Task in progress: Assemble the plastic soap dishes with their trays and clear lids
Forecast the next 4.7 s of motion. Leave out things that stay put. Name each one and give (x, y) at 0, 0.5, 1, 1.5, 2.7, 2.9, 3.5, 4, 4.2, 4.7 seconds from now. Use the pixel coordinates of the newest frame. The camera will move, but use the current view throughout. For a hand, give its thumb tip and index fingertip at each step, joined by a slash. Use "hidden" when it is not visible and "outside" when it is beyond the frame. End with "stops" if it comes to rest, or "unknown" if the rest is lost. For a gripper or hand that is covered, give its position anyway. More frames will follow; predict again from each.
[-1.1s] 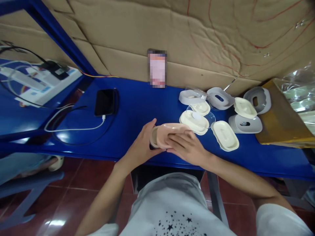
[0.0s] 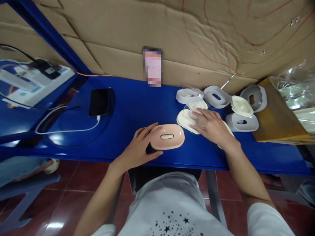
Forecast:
pink slotted soap dish: (167, 136) (169, 141) (168, 141) (154, 134) (131, 114) stops
clear lid with sticker: (196, 115) (175, 132) (167, 138) (154, 132) (130, 111) stops
cream oval tray: (188, 121) (188, 121) (188, 121) (187, 121) (180, 124) (178, 121) (178, 123) (179, 120) (179, 121) (182, 122)
clear lid with sticker: (193, 92) (193, 92) (193, 92) (193, 92) (196, 100) (197, 100) (183, 114) (179, 118) (180, 118) (209, 107)
left hand: (161, 150)/(163, 127) (163, 155)/(161, 126) (164, 155)/(161, 126) (155, 148)/(154, 127) (175, 133)/(183, 115) (174, 130)/(179, 106) (176, 132)/(176, 108) (174, 128)/(176, 103) (173, 129)/(178, 109) (173, 129)/(181, 117)
right hand: (192, 124)/(190, 114) (185, 124)/(179, 118) (171, 154)/(161, 138) (181, 135)/(174, 117) (198, 106)/(199, 97) (198, 111)/(198, 100) (183, 122)/(185, 109) (179, 132)/(180, 118) (179, 131)/(180, 119) (208, 106)/(208, 101)

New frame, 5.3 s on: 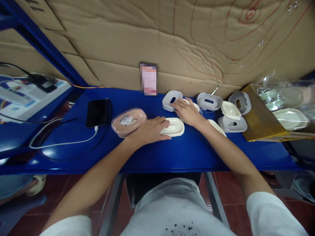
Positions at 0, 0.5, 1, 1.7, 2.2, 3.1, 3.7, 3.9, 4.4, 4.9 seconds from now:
grey slotted soap dish: (172, 100) (180, 117) (180, 124) (172, 125) (172, 126) (176, 130) (166, 120) (165, 117) (159, 114) (159, 114)
clear lid with sticker: hidden hidden (197, 117) (197, 117) (197, 117) (177, 128) (166, 117) (166, 115) (160, 111) (160, 111)
cream oval tray: (217, 128) (217, 128) (217, 128) (217, 128) (217, 128) (217, 128) (213, 135) (212, 129) (201, 127) (196, 128)
grey slotted soap dish: (209, 101) (209, 101) (209, 101) (209, 101) (209, 101) (209, 101) (209, 101) (209, 101) (209, 104) (213, 133)
left hand: (169, 137)/(167, 129) (168, 136)/(170, 111) (169, 138)/(173, 111) (171, 135)/(170, 113) (170, 135)/(172, 116) (173, 142)/(175, 113) (163, 128)/(165, 112) (166, 128)/(174, 117) (179, 141)/(190, 136) (186, 142)/(193, 135)
right hand: (177, 111)/(169, 106) (189, 130)/(183, 127) (182, 139)/(178, 132) (185, 134)/(176, 129) (181, 137)/(174, 131) (183, 142)/(177, 126) (201, 121)/(202, 116) (194, 130)/(190, 123) (211, 109)/(207, 109) (222, 116)/(214, 116)

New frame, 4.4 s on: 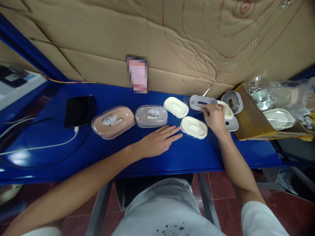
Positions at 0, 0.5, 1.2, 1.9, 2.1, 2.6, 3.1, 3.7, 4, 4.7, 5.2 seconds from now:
cream oval tray: (194, 127) (189, 127) (184, 139) hidden hidden hidden hidden hidden hidden hidden hidden
grey slotted soap dish: (202, 103) (206, 133) (182, 131) (176, 133) (172, 135) (173, 134) (175, 136) (173, 134) (173, 136) (136, 139) (131, 137)
clear lid with sticker: (192, 102) (192, 102) (192, 102) (192, 102) (192, 102) (194, 119) (176, 133) (173, 132) (173, 134) (137, 136) (133, 134)
small cream oval tray: (176, 107) (176, 107) (176, 107) (176, 107) (176, 107) (176, 107) (176, 107) (176, 107) (176, 107) (174, 110) (186, 120)
small cream oval tray: (226, 109) (226, 109) (226, 109) (226, 109) (226, 109) (226, 109) (226, 109) (226, 109) (226, 109) (226, 109) (220, 108)
left hand: (170, 142)/(183, 136) (178, 142)/(186, 135) (177, 142)/(179, 130) (172, 145)/(170, 133) (170, 147)/(166, 134) (170, 146)/(174, 118) (173, 149)/(179, 121) (170, 144)/(173, 121) (169, 147)/(174, 122) (134, 152)/(132, 129) (182, 149)/(189, 136)
right hand: (204, 108)/(200, 108) (215, 115)/(207, 116) (184, 120)/(180, 122) (185, 123)/(177, 116) (185, 118)/(183, 109) (205, 111)/(197, 104) (178, 133)/(175, 122) (174, 146)/(169, 126) (173, 151)/(168, 128) (175, 131)/(171, 120) (211, 113)/(213, 108)

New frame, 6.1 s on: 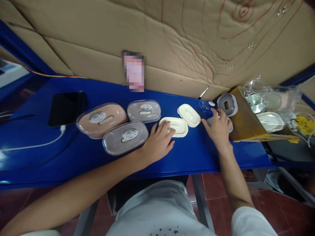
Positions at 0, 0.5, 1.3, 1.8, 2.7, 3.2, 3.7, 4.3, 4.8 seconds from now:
small grey slotted soap dish: (220, 124) (206, 127) (199, 124) (197, 121) (178, 128) stops
small clear lid with sticker: hidden hidden hidden hidden (213, 125) (213, 125) (213, 125) (213, 125) (204, 121)
small grey slotted soap dish: (227, 105) (227, 105) (227, 105) (227, 105) (227, 105) (227, 105) (227, 105) (226, 106) (225, 117)
left hand: (172, 140)/(174, 131) (171, 139)/(174, 133) (168, 134)/(172, 124) (169, 135)/(173, 126) (172, 139)/(177, 121) (173, 139)/(175, 126) (173, 139)/(176, 122) (174, 138)/(175, 127) (173, 138)/(175, 122)
right hand: (203, 119)/(210, 109) (201, 129)/(201, 118) (195, 132)/(194, 119) (195, 125)/(197, 123) (178, 141)/(175, 131) (178, 142)/(175, 130) (180, 140)/(176, 132) (223, 121)/(218, 117) (205, 130)/(206, 116)

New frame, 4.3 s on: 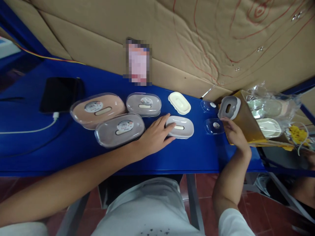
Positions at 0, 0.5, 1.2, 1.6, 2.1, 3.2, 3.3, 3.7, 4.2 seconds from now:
small cream oval tray: (179, 103) (179, 103) (179, 103) (181, 105) (197, 126) (193, 136) (192, 136) (190, 136) hidden
small grey slotted soap dish: (179, 127) (179, 126) (179, 128) (171, 124) (167, 121) stops
small clear lid with sticker: (215, 126) (205, 121) (180, 125) (172, 120) (167, 118) stops
small grey slotted soap dish: (229, 108) (229, 119) (229, 119) (229, 119) (229, 119) (206, 120) (205, 119) (197, 130) (193, 138)
left hand: (173, 136)/(175, 125) (172, 136)/(176, 120) (176, 139)/(180, 119) (169, 131)/(174, 125) (175, 144)/(188, 140) (178, 153)/(187, 148) (178, 153)/(187, 148) (179, 154)/(187, 146) (179, 146)/(185, 141)
right hand: (224, 123)/(219, 118) (205, 131)/(207, 116) (182, 141)/(182, 119) (185, 125)/(185, 113) (203, 129)/(203, 131) (207, 124)/(214, 113) (209, 125)/(213, 113) (202, 144)/(203, 136) (191, 153)/(187, 140)

